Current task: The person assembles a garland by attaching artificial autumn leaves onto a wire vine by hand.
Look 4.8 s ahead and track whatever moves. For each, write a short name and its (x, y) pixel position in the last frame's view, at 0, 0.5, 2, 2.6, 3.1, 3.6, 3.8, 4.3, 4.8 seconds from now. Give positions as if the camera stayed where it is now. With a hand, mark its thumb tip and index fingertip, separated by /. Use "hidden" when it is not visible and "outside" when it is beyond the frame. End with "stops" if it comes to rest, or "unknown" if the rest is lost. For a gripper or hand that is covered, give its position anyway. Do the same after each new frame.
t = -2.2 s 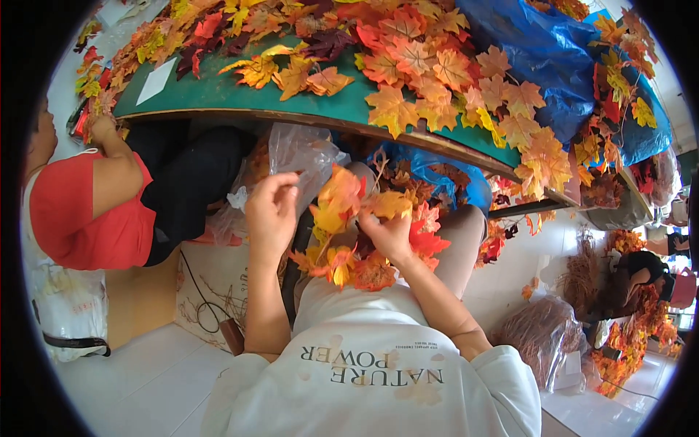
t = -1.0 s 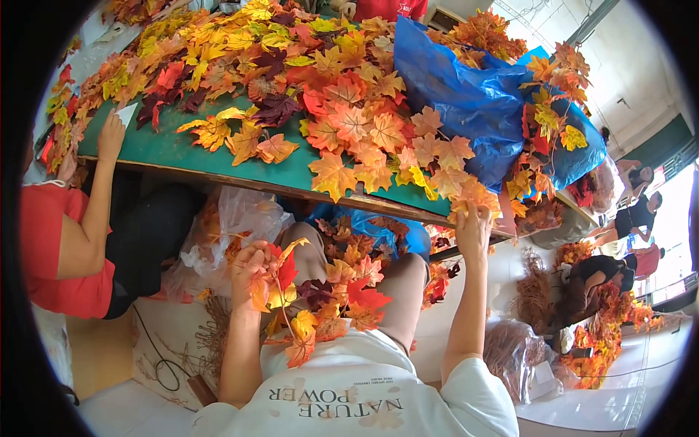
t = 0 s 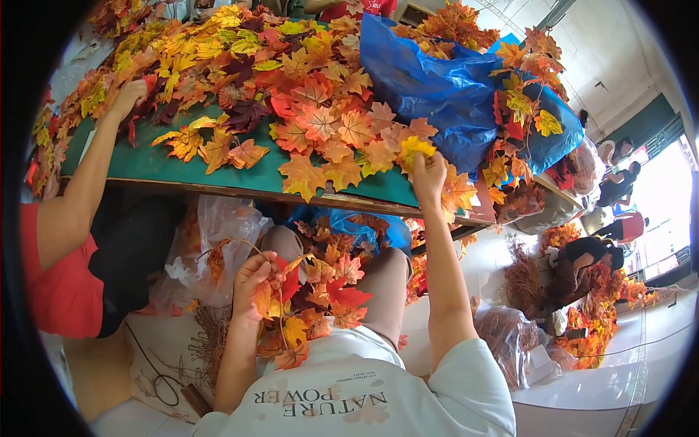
autumn leaf garland: (306, 300) (306, 301) (313, 314) (302, 328) (305, 329) (304, 329) (304, 327) (304, 323) (310, 315)
yellow leaf sprig: (404, 155) (399, 107) (361, 263) (326, 258) (334, 257) stops
left hand: (266, 263)/(273, 255) (262, 272)/(267, 261) (298, 279)/(303, 268) (306, 283)/(301, 268) (310, 286)/(306, 272) (310, 284)/(305, 270) (311, 282)/(307, 267) stops
right hand: (420, 151)/(421, 154) (408, 127)/(405, 121) (365, 272)/(366, 265) (324, 269)/(323, 262) (325, 274)/(329, 263) (320, 277)/(324, 264) (319, 276)/(323, 263) (321, 278)/(323, 262) (331, 281)/(330, 260)

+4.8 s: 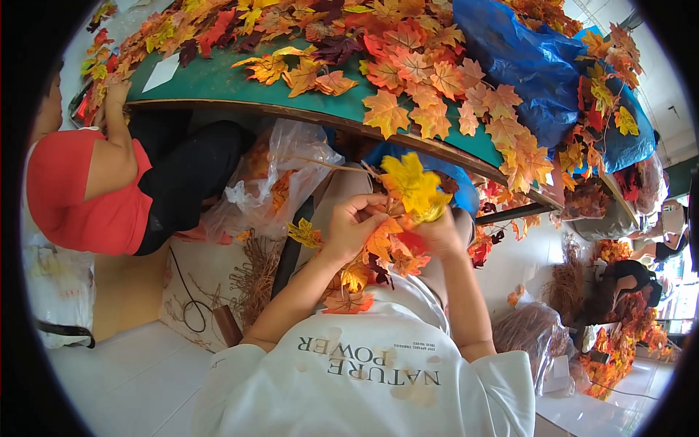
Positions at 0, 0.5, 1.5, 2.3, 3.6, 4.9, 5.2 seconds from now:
autumn leaf garland: (374, 251) (376, 251) (360, 253) (358, 235) (366, 241) stops
yellow leaf sprig: (415, 188) (405, 201) (381, 230) (378, 231) (383, 235) (380, 233) (377, 226)
orange and pink leaf sprig: hidden hidden (417, 68) (417, 68) (415, 64) (417, 56) (436, 41)
left hand: (384, 216)/(386, 200) (386, 214)/(385, 200) (333, 184)/(338, 180) (331, 178)/(339, 163) (335, 181)/(342, 166) (328, 179)/(336, 164) (339, 185)/(338, 166)
right hand: (403, 219)/(406, 198) (390, 189)/(385, 181) (386, 198)/(388, 185) (330, 64)/(330, 59) (438, 63)/(436, 57) (428, 55)/(425, 49) (446, 38)/(443, 36)

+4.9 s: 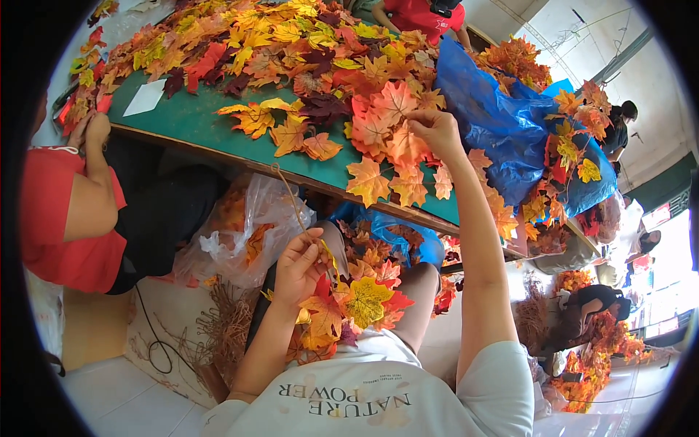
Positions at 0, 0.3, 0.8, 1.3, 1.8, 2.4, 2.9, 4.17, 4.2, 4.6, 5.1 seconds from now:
autumn leaf garland: (347, 304) (344, 304) (323, 318) (329, 316) (328, 318) (327, 317) (330, 316) (342, 302) (345, 302) (352, 295) (350, 290)
yellow leaf sprig: (363, 297) (359, 290) (347, 293) (347, 317) (345, 320) (343, 318) (344, 321) (342, 318) (344, 317) (346, 320) (336, 310)
orange and pink leaf sprig: (400, 122) (424, 114) (373, 243) (351, 240) (345, 239) (344, 235) (346, 244) (351, 264) (354, 265) (340, 268) (344, 271)
orange-yellow and pink leaf sprig: hidden hidden hidden hidden hidden hidden (474, 177) (474, 177) (474, 177) (474, 177) (458, 167)
left hand: (313, 245)/(320, 231) (323, 251)/(321, 232) (332, 261)/(326, 246) (337, 260)/(332, 245) (339, 261)/(332, 246) (340, 263)/(334, 247) (338, 262)/(333, 247) (335, 265)/(335, 258) (334, 264)/(335, 261) (324, 257)/(331, 247) (329, 259)/(336, 241)
right hand: (411, 122)/(409, 115) (434, 111)/(431, 109) (362, 247)/(367, 240) (354, 244)/(350, 241) (349, 247)/(342, 248) (353, 245)/(343, 249) (344, 255)/(346, 246) (348, 270)/(344, 269) (347, 273)/(344, 270) (433, 218)/(434, 216) (464, 153)/(464, 148)

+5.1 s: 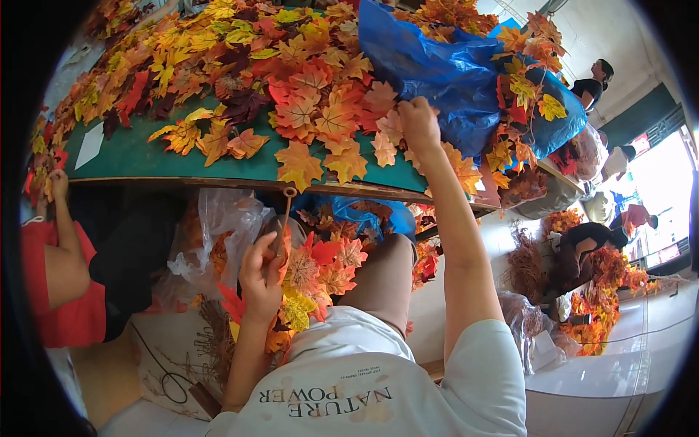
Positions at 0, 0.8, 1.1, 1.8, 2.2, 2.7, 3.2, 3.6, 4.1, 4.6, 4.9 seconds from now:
autumn leaf garland: (304, 284) (286, 322) (293, 314) (292, 310) (290, 311) (290, 311) (291, 309) (292, 307) (294, 302) (306, 285) (305, 290)
orange-yellow and pink leaf sprig: (402, 129) (277, 251) (267, 247) (281, 224) (278, 229) (279, 229) (280, 233) (275, 232) (271, 238) (273, 282) (264, 295)
left hand: (277, 257)/(277, 237) (283, 265)/(276, 255) (278, 254)/(273, 247) (280, 255)/(275, 247) (279, 255)/(273, 247) (279, 254)/(274, 246) (277, 254)/(273, 247) (281, 253)/(276, 244) (279, 248)/(274, 246) (249, 249)/(246, 238) (271, 263)/(266, 247)
right hand: (406, 112)/(405, 107) (297, 248)/(296, 231) (274, 252)/(272, 252) (293, 237)/(291, 229) (290, 242)/(288, 233) (290, 241)/(288, 233) (286, 247)/(288, 238) (287, 249)/(284, 242) (282, 253)/(277, 244) (360, 186)/(360, 181) (378, 133)/(376, 127)

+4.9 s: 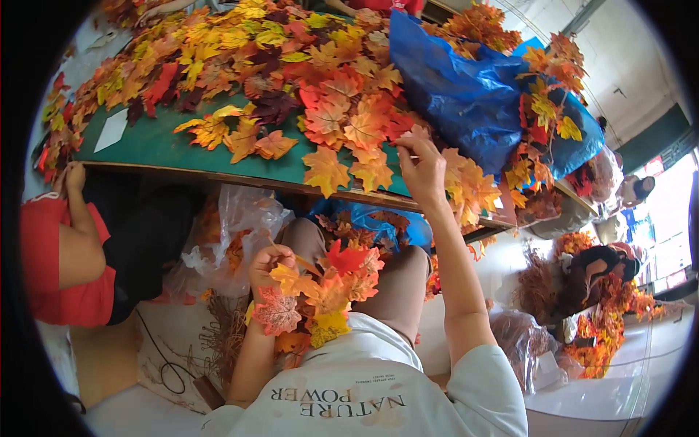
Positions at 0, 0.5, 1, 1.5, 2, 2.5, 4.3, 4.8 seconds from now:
autumn leaf garland: (322, 295) (313, 299) (306, 314) (307, 316) (305, 314) (321, 287) (555, 146) (553, 135)
orange-yellow and pink leaf sprig: (281, 297) (284, 297) (299, 308) (297, 306) (295, 306) hidden hidden hidden
orange and coral leaf sprig: (352, 122) (341, 117) (309, 220) (305, 235) (304, 237) (303, 252) (607, 52) (599, 33)
left hand: (290, 266)/(286, 250) (290, 261)/(288, 251) (297, 259)/(291, 246) (302, 260)/(296, 248) (302, 261)/(296, 250) (296, 265)/(292, 262) (312, 273)/(323, 267) (309, 273)/(312, 262)
right hand: (403, 146)/(402, 140) (356, 121)/(351, 118) (318, 219)/(321, 208) (311, 241)/(307, 239) (312, 245)/(306, 245) (311, 264)/(312, 249) (611, 76)/(611, 74) (604, 60)/(605, 58)

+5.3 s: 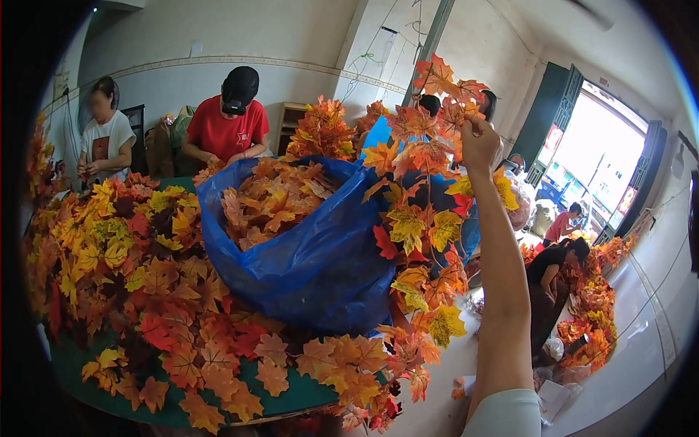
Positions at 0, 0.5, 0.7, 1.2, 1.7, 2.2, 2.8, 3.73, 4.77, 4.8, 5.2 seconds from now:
autumn leaf garland: (435, 251) (435, 280) (423, 294) (417, 339) (390, 372) (480, 433) hidden hidden hidden hidden hidden
right hand: (468, 121)/(470, 116) (461, 152)/(463, 147) (450, 220)/(466, 202) (330, 416)/(319, 405) (380, 402)/(387, 398) outside outside unknown

